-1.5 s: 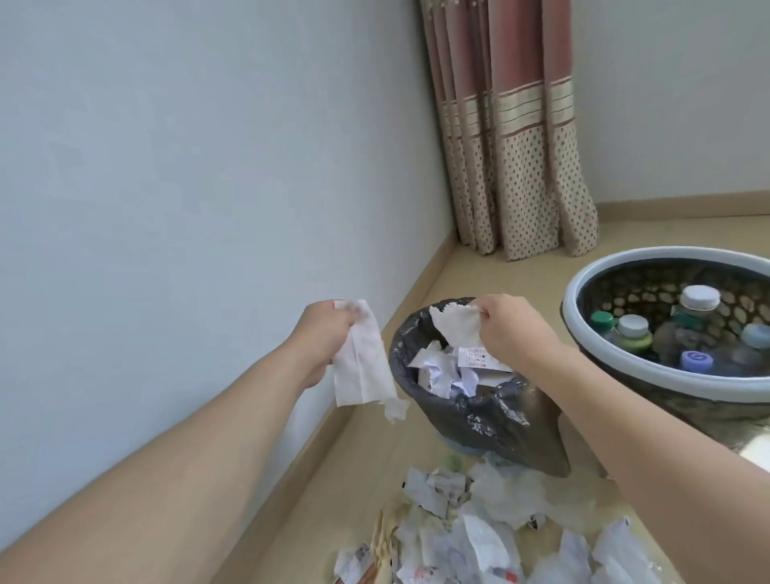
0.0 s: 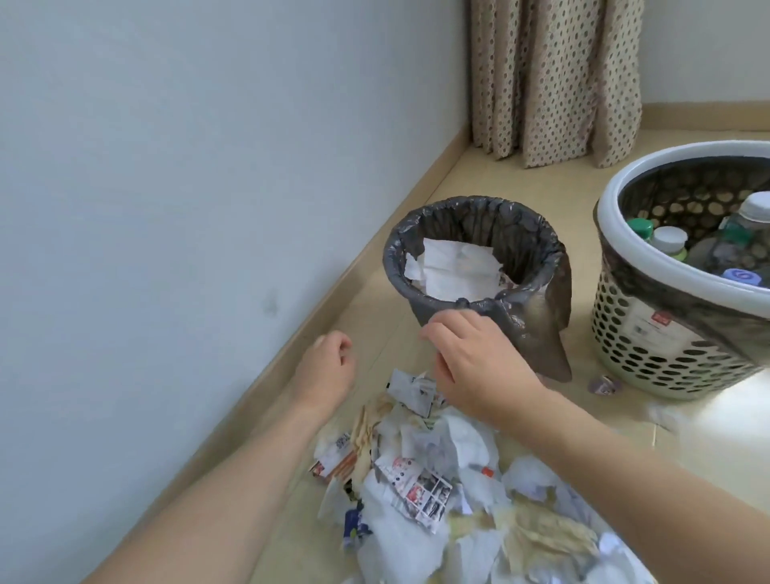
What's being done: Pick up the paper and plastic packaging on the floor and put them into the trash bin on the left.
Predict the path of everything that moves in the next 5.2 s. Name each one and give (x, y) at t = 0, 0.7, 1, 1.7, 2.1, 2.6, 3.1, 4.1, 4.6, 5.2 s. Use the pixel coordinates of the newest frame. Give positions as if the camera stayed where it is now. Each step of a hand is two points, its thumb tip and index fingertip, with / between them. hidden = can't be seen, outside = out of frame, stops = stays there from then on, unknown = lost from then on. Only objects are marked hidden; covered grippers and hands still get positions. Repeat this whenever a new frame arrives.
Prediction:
twisted beige paper: (363, 443) (345, 433) (330, 433) (326, 411) (341, 362) (427, 212) (459, 284) (464, 291) stops
thin white tissue: (463, 440) (427, 443) (422, 447) (455, 418) (493, 419) (529, 246) (487, 287) (504, 285) stops
white printed slip: hidden hidden hidden (409, 396) (409, 396) (409, 396) (409, 396) (389, 403) (348, 426) (392, 235)
crumpled red-printed wrapper: hidden hidden hidden hidden hidden (434, 392) (434, 392) (410, 383) (392, 428) (443, 232)
left hand: (345, 353)/(349, 346) (342, 426)/(320, 450) (331, 416)/(334, 426) (318, 382)/(326, 398) (334, 336)/(340, 344) (392, 213)/(402, 210) (441, 262)/(457, 261) (378, 410)/(371, 414) (317, 418)/(323, 422) (366, 244)/(368, 255)
right hand: (442, 353)/(428, 342) (438, 450)/(463, 438) (439, 431)/(457, 408) (462, 369)/(457, 379) (488, 370)/(487, 382) (550, 209)/(542, 221) (508, 283)/(496, 278) (434, 384)/(429, 375) (404, 419)/(395, 409) (462, 234)/(474, 257)

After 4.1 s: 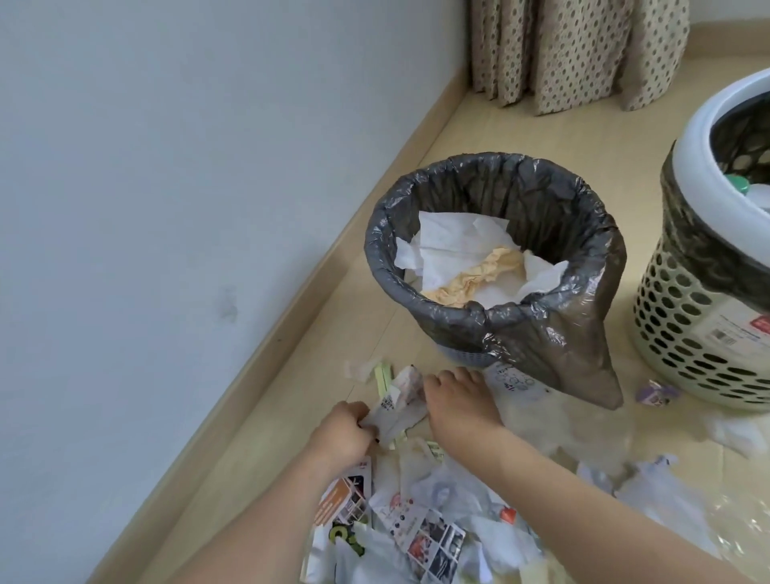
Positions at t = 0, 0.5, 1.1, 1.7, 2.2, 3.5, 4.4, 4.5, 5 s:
white printed slip: (383, 421) (329, 465) (369, 219) hidden hidden hidden hidden hidden hidden
crumpled red-printed wrapper: (408, 391) (387, 447) (447, 208) (515, 268) (515, 268) hidden hidden hidden hidden
long green wrapper: (384, 382) (384, 382) (384, 382) (384, 382) (364, 419) (539, 268) (535, 275) stops
leaflet with small pictures: (421, 533) (421, 533) (421, 533) (421, 533) (421, 533) (421, 533) (394, 512) stops
white paper scrap: hidden hidden hidden hidden hidden hidden (335, 549) (319, 549) (299, 549)
left hand: (370, 428)/(361, 434) (290, 454)/(298, 458) (331, 233)/(336, 249) (326, 357)/(327, 336) (332, 374)/(340, 374) (391, 260)/(418, 248) (319, 539)/(325, 549) (307, 528)/(310, 536) (287, 512)/(289, 522)
right hand: (438, 397)/(431, 383) (401, 441)/(391, 427) (482, 214)/(500, 250) (390, 354)/(387, 355) (371, 419)/(378, 412) (603, 224)/(576, 208) (438, 561)/(429, 515) (442, 551)/(429, 511) (437, 543)/(426, 506)

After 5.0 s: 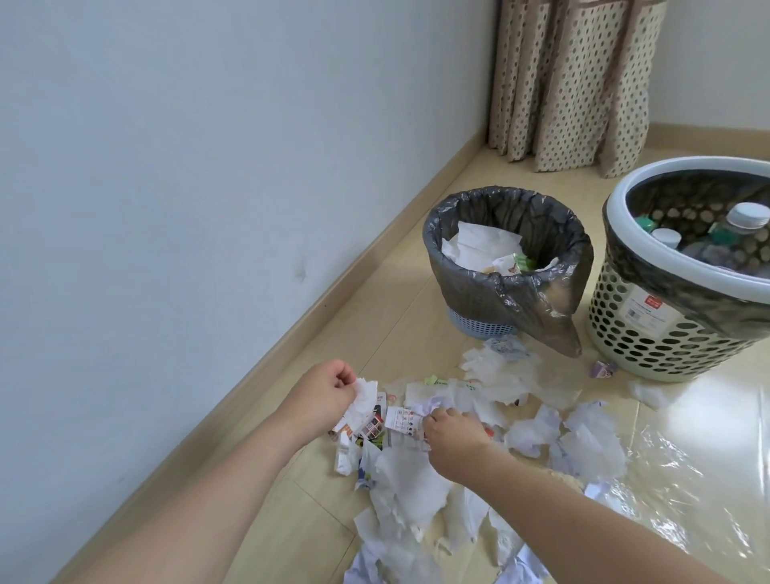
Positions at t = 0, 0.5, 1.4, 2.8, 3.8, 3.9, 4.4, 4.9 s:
leaflet with small pictures: (405, 421) (446, 357) (521, 239) (545, 254) stops
white paper scrap: (359, 406) (346, 406) (466, 200) hidden hidden hidden hidden hidden
orange and white QR card: (356, 418) (356, 418) (356, 418) (356, 418) (399, 347) (424, 320) (532, 200) (502, 235)
small white tissue scrap: hidden hidden hidden (332, 401) (333, 376) (349, 357) (440, 204) (473, 233)
left hand: (352, 384)/(354, 388) (341, 384)/(341, 389) (444, 189)/(458, 188) (327, 407)/(323, 405) (322, 386)/(325, 389) (335, 366)/(339, 369) (415, 213)/(423, 217) (453, 232)/(450, 234)
right hand: (438, 439)/(431, 421) (430, 411)/(425, 413) (556, 236)/(541, 227) (398, 403)/(397, 392) (407, 347)/(408, 353) (436, 322)/(432, 328) (570, 202)/(547, 202) (530, 228)/(518, 229)

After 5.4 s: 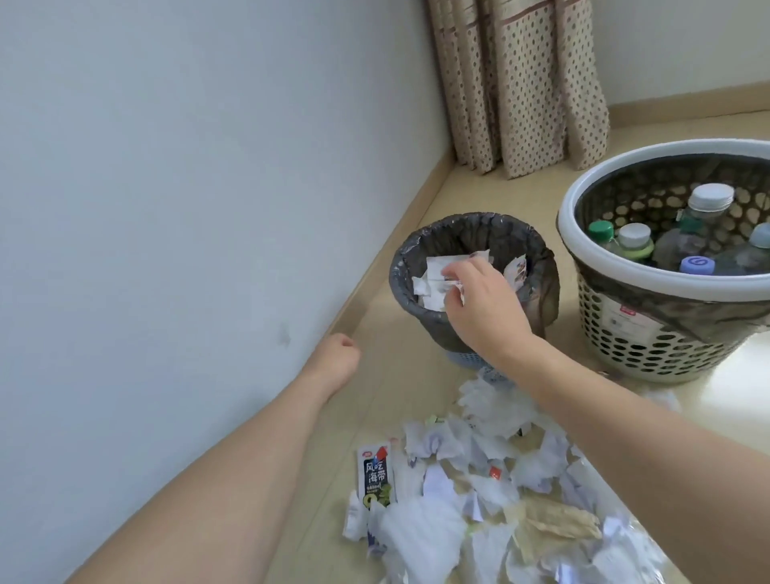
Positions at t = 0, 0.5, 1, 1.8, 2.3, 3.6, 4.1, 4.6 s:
orange and white QR card: (450, 279) (438, 289) (438, 289) hidden hidden hidden hidden hidden
folded white tissue scrap: (355, 518) (359, 533) (360, 537) (328, 401) (416, 242) hidden hidden hidden
wide white tissue: (421, 536) (389, 541) (377, 507) (411, 325) (480, 268) (445, 295) stops
limp white tissue: hidden hidden outside hidden hidden outside outside (416, 580)
clear plastic bag with tissue: hidden hidden hidden hidden hidden outside (501, 555) (491, 421)
left hand: (351, 352)/(359, 357) (348, 529)/(349, 536) (349, 524)/(343, 509) (314, 394)/(316, 402) (397, 225)/(394, 239) outside outside/(433, 578) (425, 528)/(428, 539)
right hand: (457, 286)/(445, 272) (398, 560)/(411, 517) (399, 484)/(409, 508) (438, 297)/(421, 307) (503, 252)/(503, 236) outside (499, 526)/(509, 530) (508, 395)/(502, 412)

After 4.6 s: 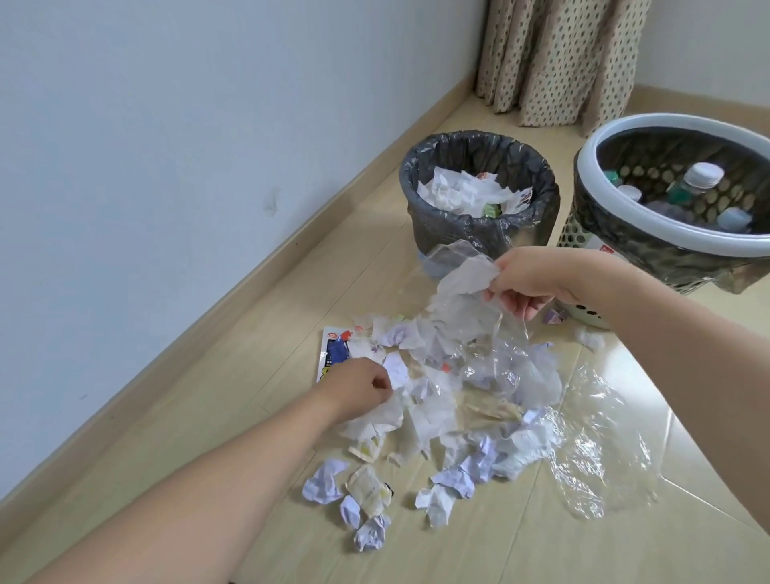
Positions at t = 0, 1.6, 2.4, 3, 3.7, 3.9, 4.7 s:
limp white tissue: (375, 418) (463, 209) hidden hidden hidden hidden hidden
clear plastic bag with tissue: (472, 311) (469, 210) (498, 166) stops
left hand: (387, 386)/(386, 396) (459, 207)/(459, 217) (368, 235)/(383, 233) (387, 429)/(388, 422) (373, 411)/(374, 424) (343, 419)/(350, 417) (328, 378)/(334, 371)
right hand: (498, 288)/(489, 301) (496, 208)/(487, 201) (480, 156)/(481, 118) (454, 414)/(444, 387) (432, 428)/(412, 405) (424, 424)/(426, 424) (438, 355)/(459, 370)

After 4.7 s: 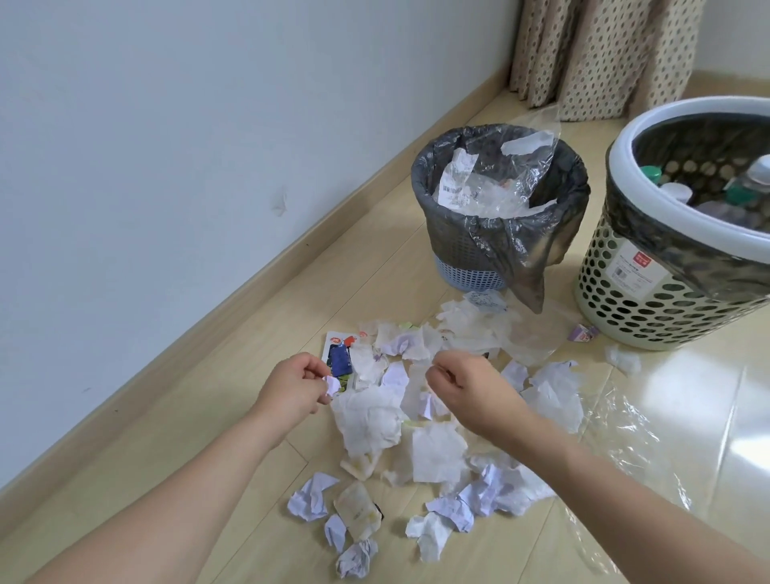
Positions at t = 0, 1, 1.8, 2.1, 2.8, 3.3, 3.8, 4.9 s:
crumpled lilac paper: (310, 497) hidden (306, 486) (297, 470) (346, 355) (458, 162) (484, 192) (484, 192)
cream translucent wrapper: (357, 509) hidden (350, 502) (337, 493) (392, 348) (535, 164) hidden hidden
small folded lilac paper: (334, 531) (334, 531) (334, 531) (334, 531) (334, 531) (334, 531) (334, 531) (308, 514)
left hand: (319, 385)/(326, 379) (338, 281)/(350, 273) (296, 458)/(314, 454) (288, 440)/(306, 436) (322, 340)/(336, 337) (451, 157)/(445, 153) (363, 319)/(371, 323) (305, 503)/(302, 510)
right hand: (435, 370)/(456, 388) (472, 237)/(467, 232) (363, 505)/(378, 492) (353, 502)/(349, 452) (389, 354)/(405, 350) (541, 173)/(542, 160) (455, 309)/(444, 291) outside

